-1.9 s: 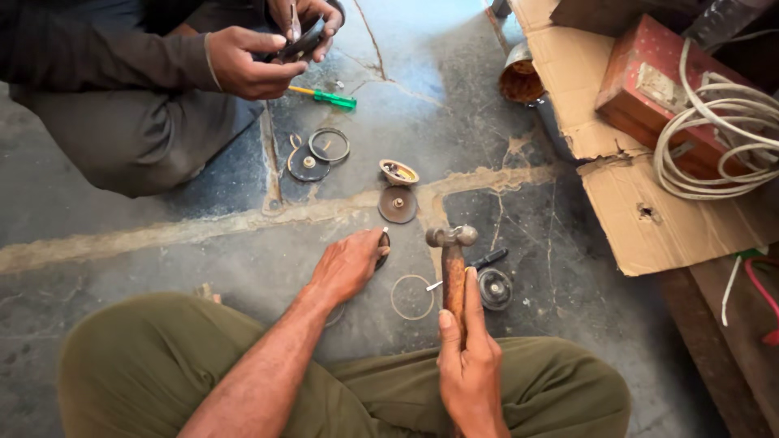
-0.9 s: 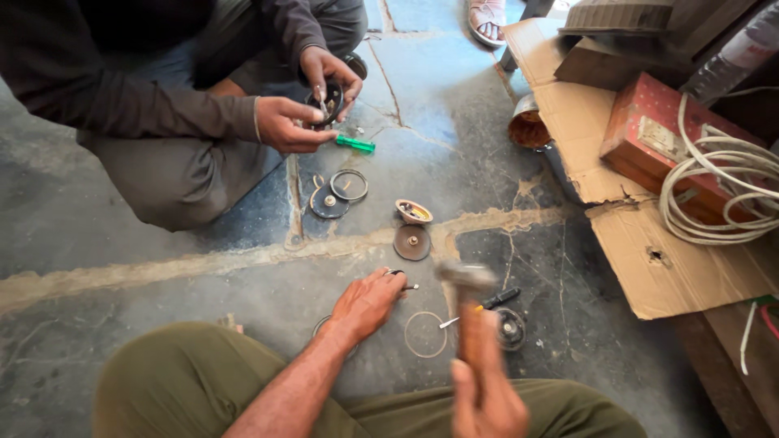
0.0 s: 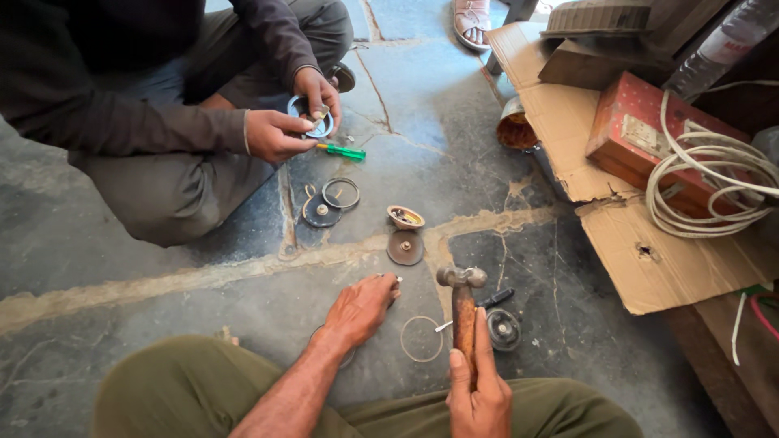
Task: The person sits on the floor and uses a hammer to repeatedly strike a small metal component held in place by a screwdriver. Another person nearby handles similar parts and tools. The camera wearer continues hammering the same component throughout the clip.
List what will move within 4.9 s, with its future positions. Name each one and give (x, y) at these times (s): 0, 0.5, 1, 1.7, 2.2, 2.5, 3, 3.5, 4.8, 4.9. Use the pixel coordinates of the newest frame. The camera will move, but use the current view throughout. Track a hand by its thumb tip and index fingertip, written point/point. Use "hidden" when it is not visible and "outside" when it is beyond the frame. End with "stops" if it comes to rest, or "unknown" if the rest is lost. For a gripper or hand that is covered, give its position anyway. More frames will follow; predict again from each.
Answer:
ball-peen hammer with wooden handle: (464, 321) (452, 321) (435, 315) (433, 327) (460, 314) (455, 315) (494, 346) (452, 313) (425, 311) (426, 312)
right hand: (457, 356)/(484, 309) (448, 354)/(472, 311) (433, 350)/(453, 305) (432, 358)/(447, 313) (455, 347)/(478, 307) (449, 350)/(475, 308) (478, 374)/(525, 338) (446, 347)/(471, 300) (427, 353)/(442, 302) (429, 351)/(445, 303)

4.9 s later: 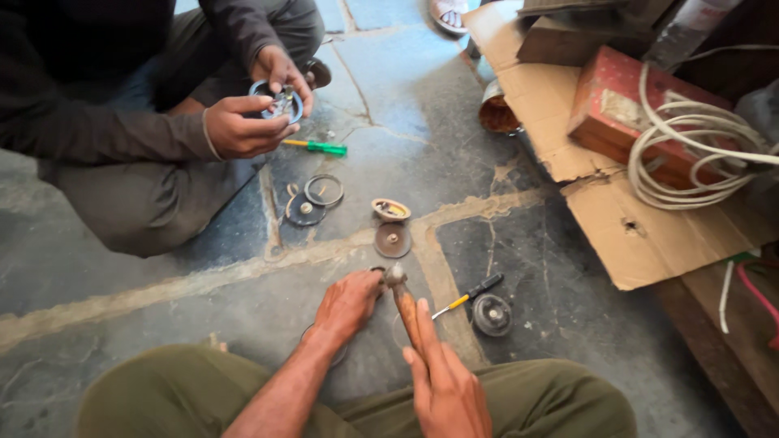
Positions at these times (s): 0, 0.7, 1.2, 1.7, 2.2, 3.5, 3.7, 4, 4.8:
ball-peen hammer with wooden handle: (408, 314) (434, 313) (423, 317) (429, 318) (410, 316) (483, 306) (436, 270) (416, 285) (416, 288)
right hand: (412, 354)/(426, 303) (432, 348)/(454, 303) (422, 354)/(444, 306) (426, 354)/(450, 307) (409, 352)/(426, 300) (466, 323)/(479, 290) (428, 290)/(441, 249) (415, 305)/(421, 265) (418, 308)/(420, 266)

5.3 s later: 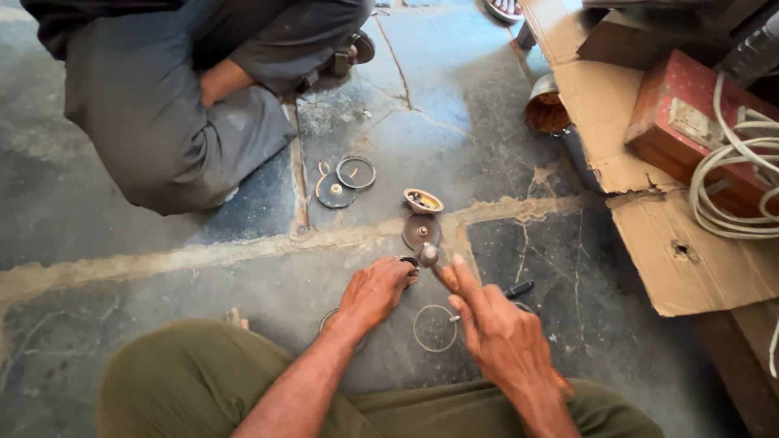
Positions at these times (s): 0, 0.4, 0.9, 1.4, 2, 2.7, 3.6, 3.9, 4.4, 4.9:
ball-peen hammer with wooden handle: (450, 280) (465, 284) (468, 276) (453, 278) (460, 276) (451, 279) (497, 269) (487, 270) (501, 262) (493, 267)
thin metal punch rod: (413, 271) (411, 267) (409, 265) (411, 270) (415, 271) hidden (408, 265) (385, 243) (407, 248) (453, 276)
left hand: (410, 278)/(411, 275) (410, 276)/(407, 276) (409, 276)/(407, 274) (413, 276)/(410, 273) (414, 278)/(412, 272) (413, 279)/(408, 277) (405, 273)/(408, 269) (399, 250)/(398, 249) (412, 253)/(409, 248) (441, 294)/(439, 279)
right hand: (456, 302)/(457, 255) (470, 304)/(474, 259) (474, 295)/(478, 252) (460, 299)/(462, 255) (467, 295)/(472, 249) (458, 301)/(460, 256) (496, 290)/(505, 246) (488, 286)/(500, 244) (472, 267)/(505, 238) (465, 268)/(472, 269)

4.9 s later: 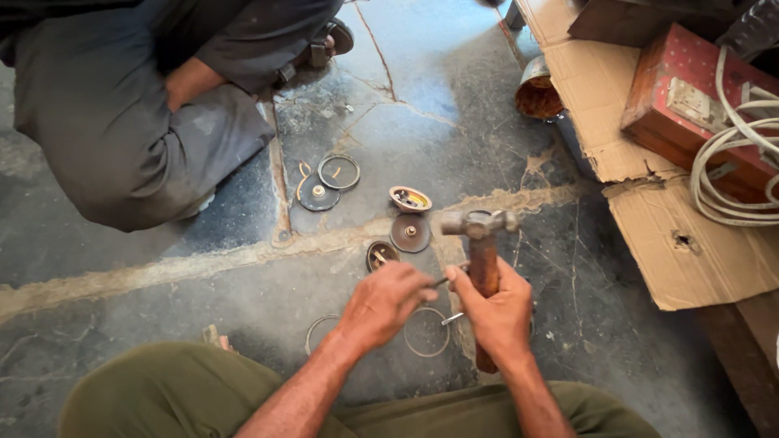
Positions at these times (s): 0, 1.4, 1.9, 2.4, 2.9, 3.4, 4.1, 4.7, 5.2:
ball-peen hammer with wooden handle: (483, 270) (483, 274) (478, 275) (476, 275) (462, 278) (438, 283) (424, 289) (430, 285) (443, 280)
thin metal punch rod: (442, 280) (439, 281) (436, 282) (434, 282) (422, 287) (407, 283) hidden hidden (406, 272)
round black metal housing with inner contacts: (382, 258) (387, 282) (385, 284) (389, 269) (398, 277) (402, 285) (399, 290) (404, 293) (408, 286)
left hand: (430, 299)/(428, 283) (387, 288)/(379, 262) (384, 282)/(383, 261) (383, 271)/(375, 239) (384, 275)/(394, 251) (393, 280)/(403, 258) (388, 285)/(404, 266) (400, 292)/(400, 285) (403, 288)/(402, 276)
right hand: (454, 272)/(461, 273) (453, 275)/(464, 277) (449, 276)/(461, 278) (447, 276)/(459, 279) (433, 283)/(445, 283) (416, 289)/(429, 279) (407, 293)/(422, 287) (405, 292)/(424, 281) (418, 285)/(436, 280)

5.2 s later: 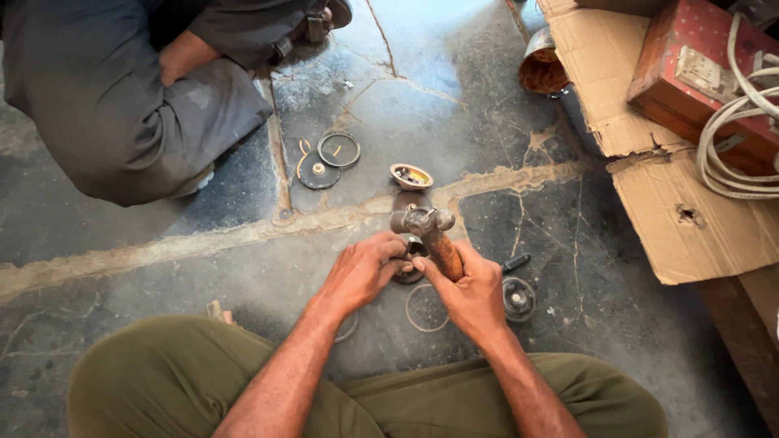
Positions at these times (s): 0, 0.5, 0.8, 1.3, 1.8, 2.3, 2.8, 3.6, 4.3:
ball-peen hammer with wooden handle: (444, 255) (444, 257) (460, 258) (456, 263) (467, 261) (468, 263) (454, 244) (439, 251) (439, 252)
thin metal punch rod: (408, 248) (404, 246) (406, 245) (405, 253) (409, 252) (405, 244) (396, 235) (399, 242) (405, 252)
right hand: (419, 261)/(438, 256) (418, 263)/(438, 257) (443, 266)/(464, 236) (444, 278)/(461, 233) (445, 273)/(460, 231) (456, 273)/(474, 237) (430, 266)/(461, 247) (424, 270)/(444, 252) (423, 270)/(442, 252)

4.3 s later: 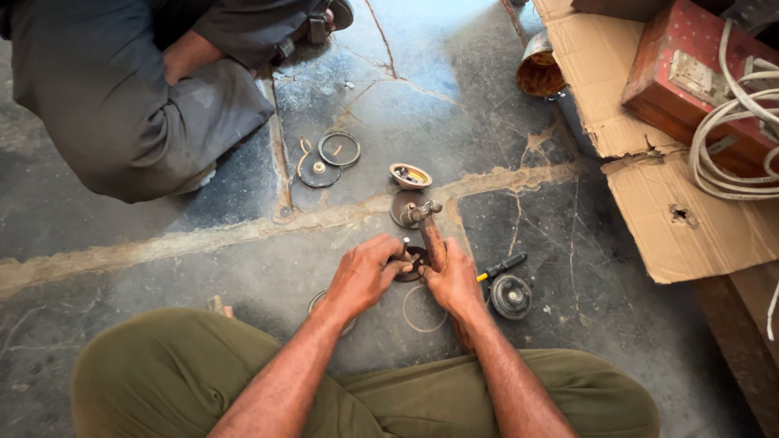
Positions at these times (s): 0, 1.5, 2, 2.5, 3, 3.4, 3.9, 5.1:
ball-peen hammer with wooden handle: (436, 251) (445, 251) (446, 250) (444, 249) (448, 247) (474, 240) (441, 268) (500, 252)
thin metal punch rod: (403, 249) (406, 245) (408, 248) (407, 249) (408, 249) (406, 246) (401, 247) (385, 229)
round black metal housing with inner contacts: (410, 264) (412, 267) (414, 267) (414, 266) (414, 267) (409, 255) (408, 257) (399, 250)
left hand: (406, 266)/(400, 257) (414, 261)/(407, 252) (411, 268)/(408, 259) (404, 265)/(404, 255) (405, 269)/(408, 262) (403, 260)/(401, 255) (401, 262)/(405, 258) (395, 244)/(395, 234)
right hand: (421, 268)/(439, 251) (427, 267)/(447, 252) (428, 267)/(449, 250) (427, 265)/(447, 250) (427, 263)/(449, 252) (458, 248)/(479, 229) (430, 278)/(445, 237) (482, 255)/(513, 226)

